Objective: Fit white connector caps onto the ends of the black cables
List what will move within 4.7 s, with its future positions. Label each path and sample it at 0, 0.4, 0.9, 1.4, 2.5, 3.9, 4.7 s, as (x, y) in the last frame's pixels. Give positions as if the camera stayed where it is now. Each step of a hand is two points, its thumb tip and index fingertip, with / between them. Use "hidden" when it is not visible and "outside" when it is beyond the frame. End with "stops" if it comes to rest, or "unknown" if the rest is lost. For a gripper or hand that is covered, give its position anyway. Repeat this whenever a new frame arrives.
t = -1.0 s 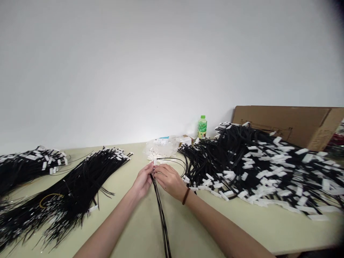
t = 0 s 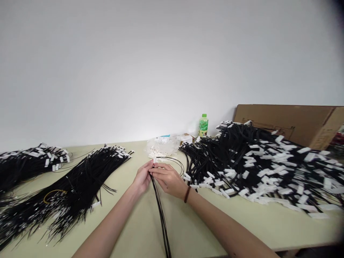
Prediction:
white connector cap: (155, 161) (154, 161) (151, 162) (156, 159) (158, 160) (162, 163) (162, 164)
left hand: (155, 162)/(156, 162) (153, 164)/(153, 161) (151, 164)/(151, 161) (156, 163)/(155, 159) (158, 162)/(158, 158) (163, 165)/(164, 163) (163, 166)/(164, 163)
right hand: (157, 178)/(149, 177) (164, 162)/(160, 158) (195, 143)/(201, 136) (166, 161)/(164, 164) (167, 161)/(166, 165) (167, 163)/(163, 162) (167, 165)/(162, 161)

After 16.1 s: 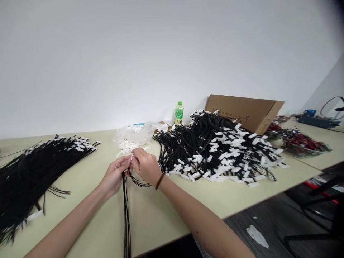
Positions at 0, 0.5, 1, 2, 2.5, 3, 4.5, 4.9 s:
left hand: (134, 160)/(136, 157) (134, 160)/(136, 158) (134, 161)/(136, 159) (134, 162)/(136, 160) (134, 160)/(136, 159) (132, 158)/(134, 161) (130, 157)/(130, 168) (128, 158)/(130, 168)

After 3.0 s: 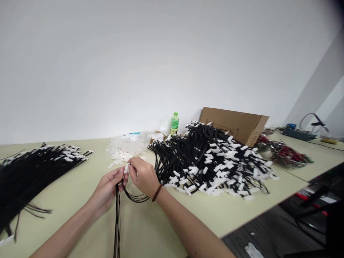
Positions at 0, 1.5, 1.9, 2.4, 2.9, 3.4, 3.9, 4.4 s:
left hand: (127, 170)/(128, 174) (125, 169)/(124, 181) (123, 170)/(124, 181) (124, 171)/(126, 180) (124, 169)/(125, 178) (126, 170)/(126, 180) (121, 168)/(125, 176) (125, 170)/(127, 180)
right hand: (131, 166)/(127, 166) (127, 169)/(124, 173) (126, 172)/(122, 177) (126, 173)/(121, 177) (126, 172)/(121, 173) (129, 168)/(125, 171) (128, 167)/(125, 169) (132, 170)/(128, 173)

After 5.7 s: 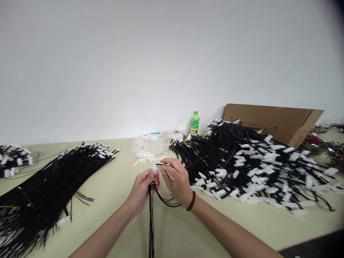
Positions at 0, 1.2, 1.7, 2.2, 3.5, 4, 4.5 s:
white connector cap: (155, 169) (157, 170) (157, 170) (156, 171) (145, 167) stops
left hand: (156, 169)/(158, 179) (158, 171)/(159, 183) (159, 170)/(160, 183) (158, 171)/(159, 181) (150, 167)/(151, 175) stops
right hand: (163, 169)/(158, 171) (163, 169)/(158, 172) (163, 169)/(157, 171) (161, 169)/(156, 170) (191, 144)/(190, 141) (166, 166)/(165, 172) (166, 167)/(165, 173)

